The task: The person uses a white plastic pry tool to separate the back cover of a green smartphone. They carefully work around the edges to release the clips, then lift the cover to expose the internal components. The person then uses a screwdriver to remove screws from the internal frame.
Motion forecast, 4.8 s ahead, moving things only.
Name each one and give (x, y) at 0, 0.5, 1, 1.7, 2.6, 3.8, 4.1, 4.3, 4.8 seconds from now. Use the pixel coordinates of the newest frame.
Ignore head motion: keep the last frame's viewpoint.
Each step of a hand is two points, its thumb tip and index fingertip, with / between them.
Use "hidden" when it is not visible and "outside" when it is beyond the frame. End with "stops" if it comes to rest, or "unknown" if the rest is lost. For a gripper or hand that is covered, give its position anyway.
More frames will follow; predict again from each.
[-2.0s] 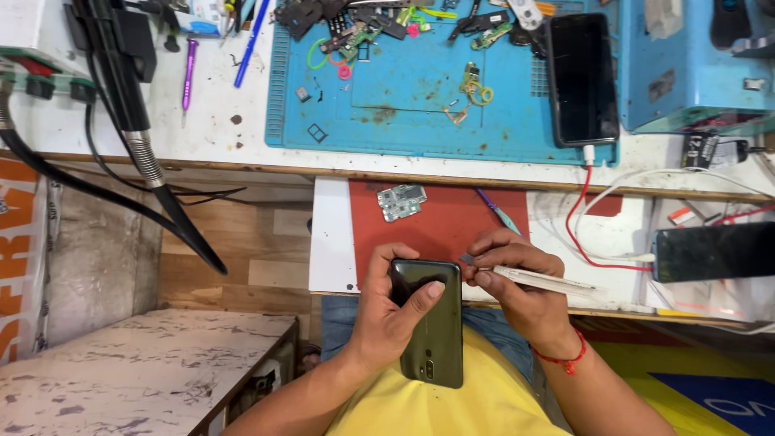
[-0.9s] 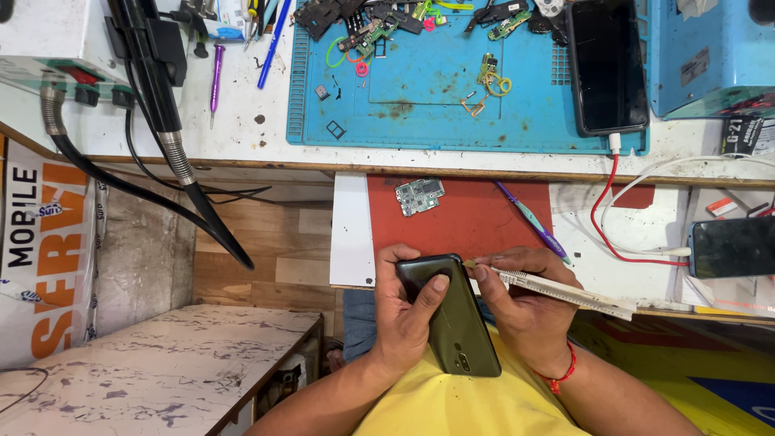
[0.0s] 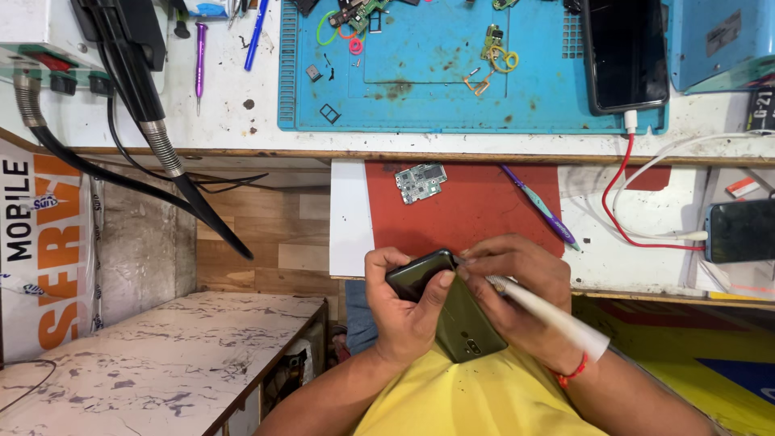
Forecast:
dark green smartphone: (451, 308) (445, 302) (449, 306) (452, 305) (444, 308) (484, 323) (493, 320) (491, 317) (489, 313)
white plastic pry tool with blade: (539, 310) (552, 250) (541, 283) (548, 285) (526, 299) (536, 252) (534, 232) (549, 205) (560, 180)
left hand: (445, 279)/(409, 263) (430, 265)/(402, 250) (429, 270)/(414, 254) (435, 271)/(417, 254) (433, 274)/(407, 264) (476, 268)/(464, 266) (494, 263)/(484, 248) (495, 259)/(482, 244) (502, 258)/(484, 243)
right hand: (466, 274)/(473, 266) (492, 250)/(491, 243) (463, 270)/(476, 265) (469, 267)/(490, 269) (455, 269)/(472, 273) (483, 263)/(494, 262) (504, 245)/(521, 231) (533, 244)/(558, 234) (526, 262)/(527, 242)

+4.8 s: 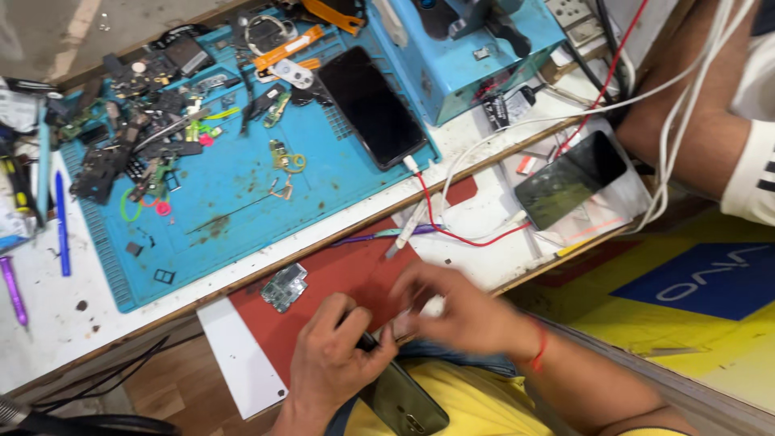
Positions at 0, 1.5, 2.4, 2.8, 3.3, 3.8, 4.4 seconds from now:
left hand: (386, 329)/(363, 327) (397, 336)/(374, 321) (385, 342)/(369, 328) (429, 362)/(373, 326) (428, 355)/(370, 331) (433, 367)/(372, 329) (437, 359)/(374, 331)
right hand: (413, 318)/(406, 298) (404, 333)/(396, 322) (405, 369)/(390, 337) (406, 398)/(397, 328) (405, 402)/(395, 344) (425, 379)/(397, 337) (437, 385)/(400, 337)

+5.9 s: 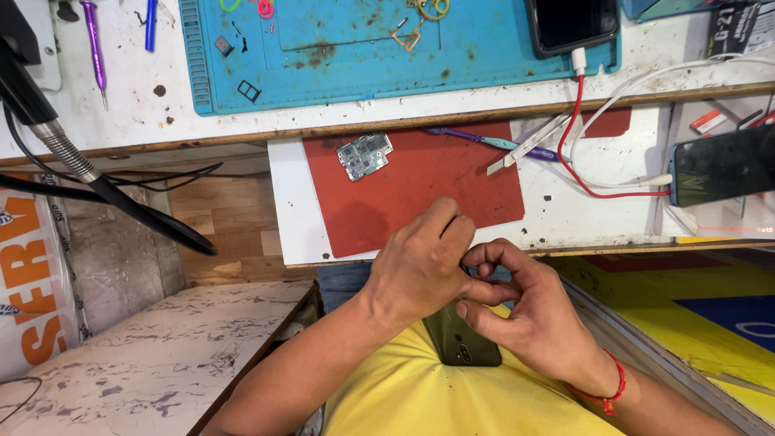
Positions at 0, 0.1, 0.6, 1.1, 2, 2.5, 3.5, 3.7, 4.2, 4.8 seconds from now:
dark green smartphone: (457, 322) (455, 321) (456, 322) (455, 313) (403, 216) (409, 202) (408, 236) (414, 229) stops
left hand: (497, 291)/(454, 247) (496, 290)/(456, 248) (500, 302)/(449, 252) (504, 282)/(450, 241) (388, 259)/(431, 181) (359, 231)/(434, 169) (344, 181)/(427, 182) (394, 254)/(441, 203) (394, 288)/(440, 210) (393, 261)/(433, 200)
right hand: (463, 312)/(466, 269) (463, 312)/(469, 273) (465, 328)/(470, 293) (455, 310)/(462, 285) (424, 228)/(451, 192) (422, 213)/(451, 176) (441, 224)/(462, 188) (452, 226)/(471, 201) (446, 237)/(460, 215) (441, 235)/(464, 219)

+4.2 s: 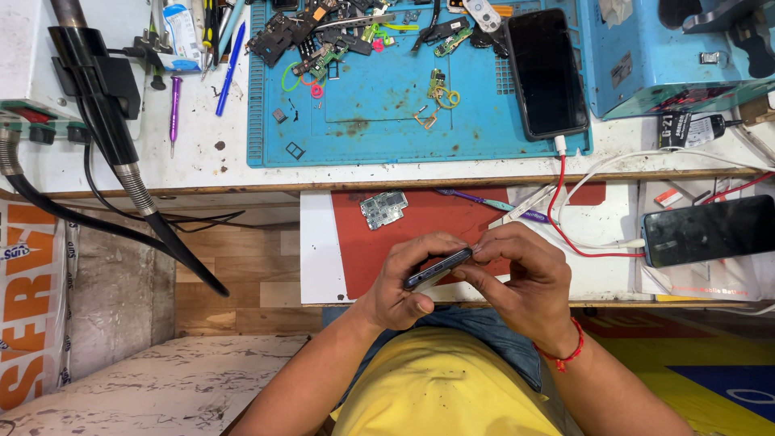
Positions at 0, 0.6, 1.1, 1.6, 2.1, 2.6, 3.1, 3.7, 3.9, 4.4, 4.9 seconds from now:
dark green smartphone: (438, 269) (435, 266) (389, 313) (396, 323) (401, 311) (405, 324) (407, 326) (410, 328) (408, 330) stops
white plastic pry tool with blade: (523, 206) (523, 206) (523, 206) (514, 210) (460, 275) (436, 292) (456, 273) (461, 281) (441, 329) (452, 261) (454, 255)
left hand: (426, 310)/(461, 252) (425, 288)/(455, 244) (359, 268)/(356, 251) (387, 273)/(381, 267) (385, 255)/(386, 251) (389, 270)/(386, 264) (394, 278)/(392, 271) (397, 284)/(394, 276) (405, 292)/(391, 284) (400, 295)/(389, 285) (409, 293)/(394, 278)
right hand: (462, 276)/(476, 257) (457, 275)/(479, 261) (489, 219)/(492, 194) (533, 217)/(521, 197) (488, 242)/(494, 227) (440, 281)/(439, 261) (437, 275)/(444, 264) (434, 276)/(444, 272) (425, 291)/(433, 289) (430, 282)/(436, 276) (438, 277)/(443, 269)

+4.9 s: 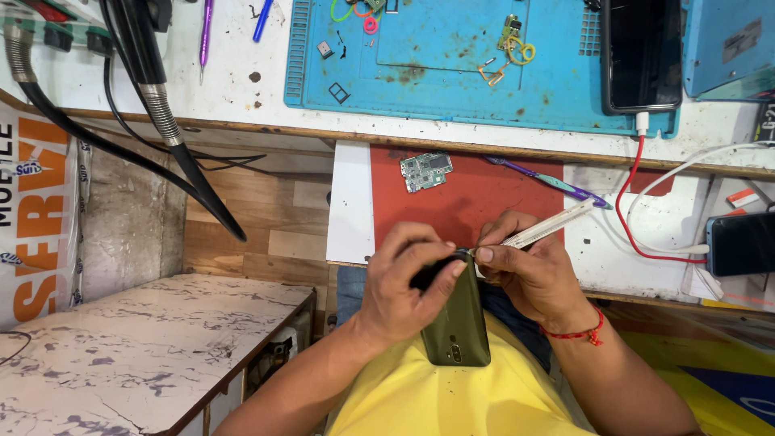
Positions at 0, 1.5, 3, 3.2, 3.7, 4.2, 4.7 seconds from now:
dark green smartphone: (452, 309) (462, 326) (468, 328) stops
white plastic pry tool with blade: (539, 230) (523, 235) (559, 189) stops
left hand: (458, 267)/(444, 249) (484, 277)/(462, 256) (476, 296)/(476, 261) (473, 278)/(473, 263) (475, 286)/(475, 266) (475, 294)/(472, 270) (471, 287)/(471, 270)
right hand: (487, 254)/(493, 245) (488, 258)/(489, 265) (474, 291)/(488, 277) (472, 290)/(489, 284) (474, 292)/(492, 287) stops

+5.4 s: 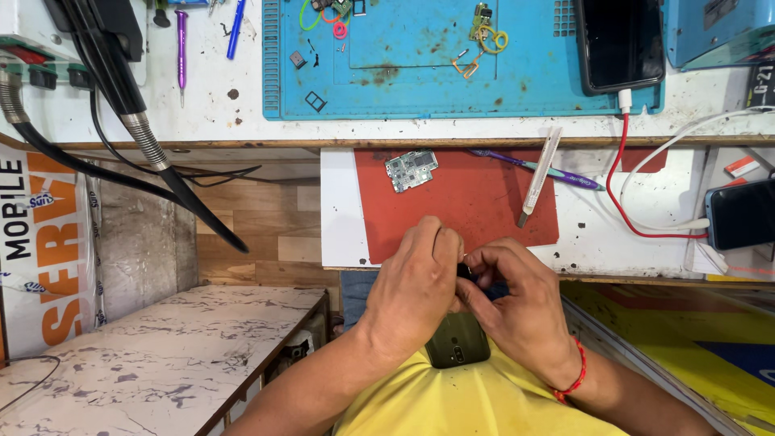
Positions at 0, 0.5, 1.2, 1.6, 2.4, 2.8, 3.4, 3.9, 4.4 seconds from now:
dark green smartphone: (458, 320) (457, 321) (457, 318) (452, 194) (456, 169) (459, 171) (461, 158) (463, 155) (475, 154)
left hand: (459, 297)/(451, 250) (461, 301)/(455, 263) (458, 291)/(449, 261) (411, 229)/(485, 155) (426, 183)/(479, 119) (433, 186)/(480, 122) (425, 173)/(478, 103) (429, 168)/(469, 95) (448, 173)/(485, 97)
right hand: (460, 284)/(472, 261) (463, 283)/(475, 274) (464, 284)/(467, 276) (478, 194)/(490, 182) (451, 184)/(470, 167) (462, 188)/(467, 176) (458, 188)/(466, 167) (447, 188)/(454, 172) (455, 190)/(457, 173)

